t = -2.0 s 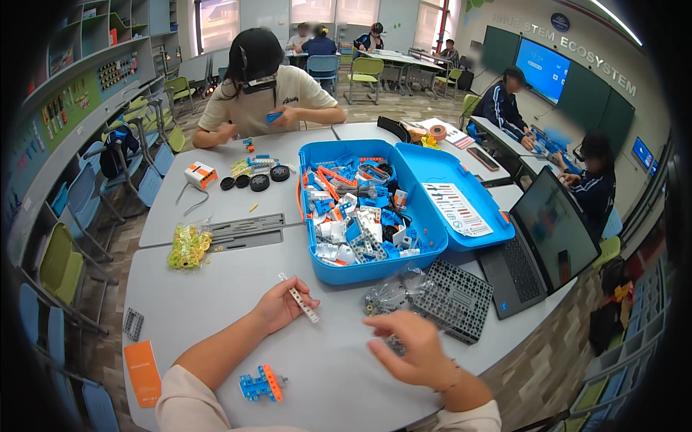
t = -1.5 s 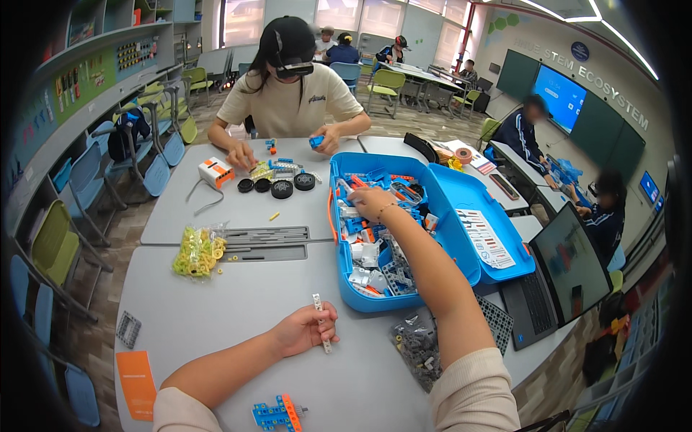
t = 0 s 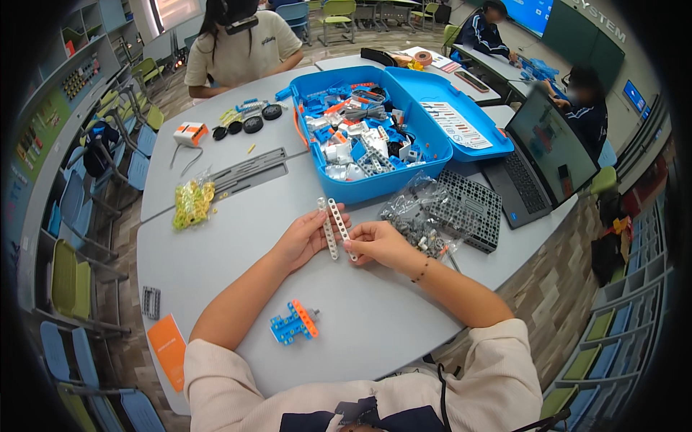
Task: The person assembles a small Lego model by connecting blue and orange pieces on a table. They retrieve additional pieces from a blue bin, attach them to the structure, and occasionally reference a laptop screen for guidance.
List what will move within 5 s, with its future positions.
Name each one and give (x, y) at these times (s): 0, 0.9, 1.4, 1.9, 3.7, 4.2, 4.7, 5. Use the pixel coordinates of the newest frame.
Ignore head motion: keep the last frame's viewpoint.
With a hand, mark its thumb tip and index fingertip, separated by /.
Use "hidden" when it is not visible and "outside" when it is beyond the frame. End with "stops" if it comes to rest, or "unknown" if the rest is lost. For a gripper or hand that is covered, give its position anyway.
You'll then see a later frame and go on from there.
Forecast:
white perforated Lego beam: (328, 229) (323, 240) (339, 230) (329, 226) (342, 224) stops
white perforated Lego beam: (343, 229) (332, 232) (344, 236) (357, 244) (352, 254) stops
left hand: (322, 210)/(340, 208) (309, 208)/(318, 202) (321, 230)/(324, 217) (323, 235)/(326, 219) stops
right hand: (342, 239)/(344, 242) (327, 247)/(330, 243) (335, 252)/(334, 246) (346, 264)/(342, 255) (343, 274)/(339, 269) stops

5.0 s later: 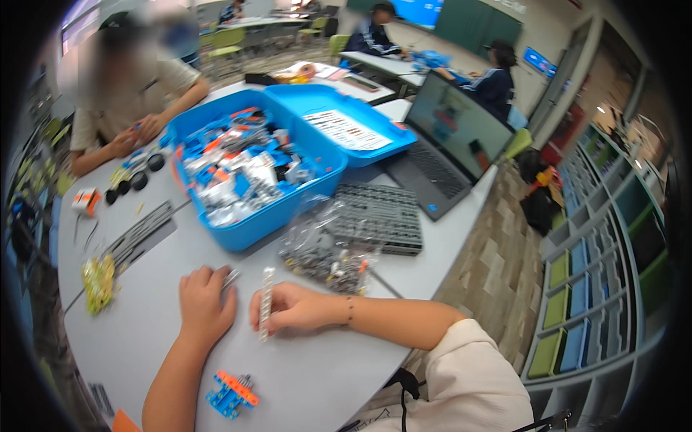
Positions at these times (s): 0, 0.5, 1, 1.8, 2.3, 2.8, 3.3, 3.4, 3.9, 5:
white perforated Lego beam: (228, 281) (233, 278) (233, 277) (223, 285) (217, 291) stops
white perforated Lego beam: (266, 305) (275, 308) (273, 305) (269, 299) (256, 321) (252, 320) (254, 320) (255, 318) (257, 315) (276, 331)
left hand: (232, 291)/(228, 270) (235, 290)/(232, 272) (235, 290)/(232, 272) (240, 297)/(239, 281) (255, 309)/(254, 308) (250, 304)/(248, 303) (219, 336)/(213, 318) (205, 366)/(196, 347) (240, 430)/(194, 382) (248, 411)/(221, 380)
right hand: (265, 329)/(257, 324) (273, 333)/(264, 328) (273, 328)/(266, 319) (266, 322)/(257, 319) (254, 340)/(248, 335) (251, 328)/(253, 322) (250, 326)/(247, 319) (250, 326)/(248, 319) (251, 318)/(249, 311) (272, 334)/(272, 326)

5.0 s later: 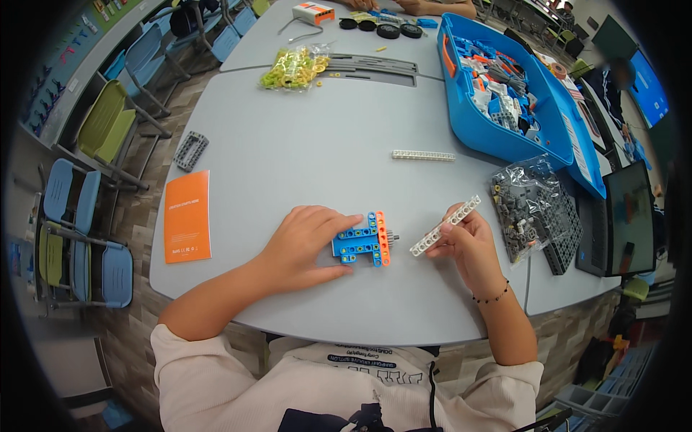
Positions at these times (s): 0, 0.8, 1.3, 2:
white perforated Lego beam: (446, 226) (420, 248) (418, 253) (416, 260)
blue and orange Lego assembly: (364, 240) (385, 239) (389, 238) (393, 247)
left hand: (342, 267)/(359, 222) (370, 251)/(380, 226) (371, 267)/(385, 241) (374, 281)/(389, 247)
right hand: (441, 224)/(445, 220) (417, 243)/(427, 240) (414, 247)/(422, 246) (422, 245)/(422, 252)

